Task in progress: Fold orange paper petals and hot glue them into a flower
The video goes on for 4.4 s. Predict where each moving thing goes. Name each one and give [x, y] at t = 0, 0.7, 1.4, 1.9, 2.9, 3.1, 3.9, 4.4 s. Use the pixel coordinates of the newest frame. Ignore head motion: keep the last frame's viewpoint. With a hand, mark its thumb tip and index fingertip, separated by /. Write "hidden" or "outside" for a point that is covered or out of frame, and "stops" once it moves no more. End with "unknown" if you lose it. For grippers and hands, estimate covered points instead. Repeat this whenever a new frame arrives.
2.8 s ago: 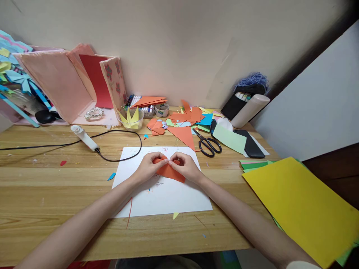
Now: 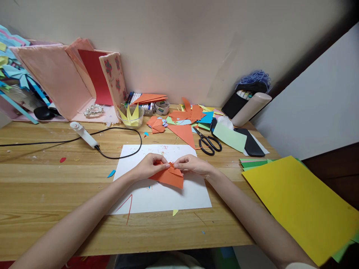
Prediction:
left hand: [171, 165]/[168, 170] [171, 166]/[168, 171] [171, 167]/[169, 172] [169, 160]/[168, 164] [169, 159]/[168, 165] [168, 159]/[168, 165] [169, 158]/[169, 163] [171, 164]/[171, 169]
right hand: [174, 168]/[175, 171] [175, 165]/[175, 171] [172, 170]/[173, 173] [173, 160]/[173, 164] [174, 161]/[169, 165] [173, 161]/[168, 165] [172, 159]/[173, 163] [175, 166]/[175, 168]

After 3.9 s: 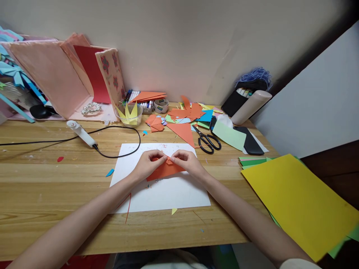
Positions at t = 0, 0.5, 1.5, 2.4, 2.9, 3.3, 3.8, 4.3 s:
folded orange paper petal: [166, 168] [171, 174] [164, 170] [166, 171] [169, 165] [169, 165] [170, 168] [168, 171]
left hand: [168, 157]/[167, 162] [169, 163]/[170, 168] [167, 158]/[167, 161] [169, 159]/[168, 164] [169, 158]/[169, 156] [167, 158]/[162, 164] [169, 157]/[166, 166] [166, 161]/[154, 170]
right hand: [171, 158]/[171, 162] [174, 165]/[174, 167] [173, 161]/[173, 163] [172, 159]/[174, 157] [174, 155]/[176, 158] [173, 157]/[172, 158] [170, 160]/[171, 161] [169, 162]/[170, 164]

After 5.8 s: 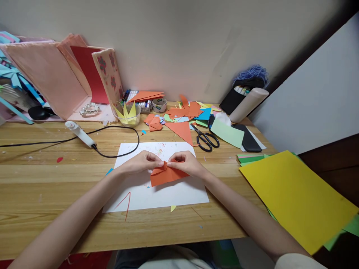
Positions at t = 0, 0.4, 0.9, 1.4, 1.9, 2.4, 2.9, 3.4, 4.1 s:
folded orange paper petal: [166, 174] [165, 176] [166, 173] [166, 172] [166, 170] [167, 166] [166, 165] [166, 168] [169, 176]
left hand: [164, 165]/[163, 171] [163, 167]/[162, 171] [164, 163]/[161, 171] [164, 162]/[160, 169] [168, 159]/[166, 163] [165, 155]/[164, 160] [167, 157]/[165, 161] [168, 158]/[162, 164] [169, 158]/[169, 163]
right hand: [167, 164]/[169, 167] [167, 166]/[168, 168] [167, 164]/[169, 166] [168, 163]/[169, 165] [169, 160]/[169, 163] [169, 157]/[168, 160] [170, 155]/[170, 158] [172, 154]/[171, 154] [173, 159]/[168, 159]

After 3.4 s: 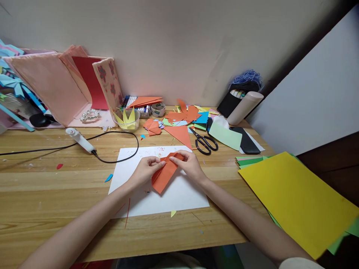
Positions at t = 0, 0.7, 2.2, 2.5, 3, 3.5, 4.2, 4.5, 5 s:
folded orange paper petal: [165, 173] [168, 180] [166, 175] [164, 177] [163, 173] [163, 172] stops
left hand: [167, 163]/[162, 168] [168, 163]/[169, 168] [168, 164]/[168, 163] [169, 165]/[167, 162] [167, 164]/[164, 158] stops
right hand: [171, 158]/[171, 158] [172, 163]/[167, 163] [170, 161]/[171, 163] [170, 165]/[171, 166] [170, 163]/[172, 165] [170, 165]/[173, 166] [168, 163]/[170, 164] [169, 160]/[175, 166] [168, 162]/[178, 171]

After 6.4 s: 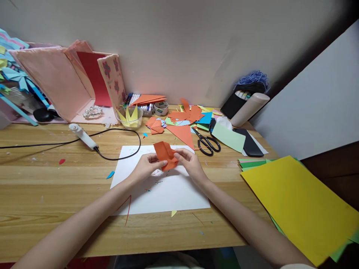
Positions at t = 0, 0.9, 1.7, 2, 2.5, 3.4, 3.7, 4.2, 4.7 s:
folded orange paper petal: [166, 155] [166, 160] [164, 160] [165, 159] [165, 161] [169, 168] [170, 169] [169, 168] [168, 167]
left hand: [169, 162]/[170, 158] [165, 157]/[168, 162] [164, 156]/[166, 164] [165, 156]/[164, 163] [166, 157]/[164, 164] [169, 163]/[163, 173] [169, 164]/[164, 174] [170, 163]/[163, 173] [169, 162]/[164, 172]
right hand: [175, 155]/[172, 154] [177, 159]/[167, 152] [176, 160]/[166, 155] [175, 156]/[169, 150] [173, 159]/[174, 164] [175, 156]/[180, 166] [175, 157]/[183, 167] [174, 158]/[180, 168] [172, 160]/[179, 172]

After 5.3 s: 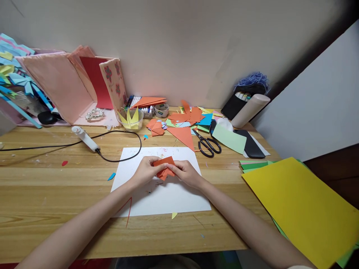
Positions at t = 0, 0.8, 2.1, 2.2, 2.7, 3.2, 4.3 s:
folded orange paper petal: [164, 167] [164, 163] [65, 174] [74, 174] [86, 175] [90, 178] [90, 177]
white hot glue gun: [85, 139] [85, 139] [74, 138] [79, 134] [105, 153] [101, 159] [104, 158]
left hand: [170, 164]/[164, 171] [168, 164]/[166, 156] [62, 174]/[67, 172] [68, 173]/[71, 169] [78, 167]/[84, 170] [84, 169]/[87, 175] [84, 170]/[87, 175]
right hand: [169, 165]/[173, 176] [180, 159]/[170, 150] [82, 144]/[82, 143] [84, 141]/[85, 142] [114, 166]/[115, 166] [109, 170]/[106, 167] [112, 167]/[111, 164]

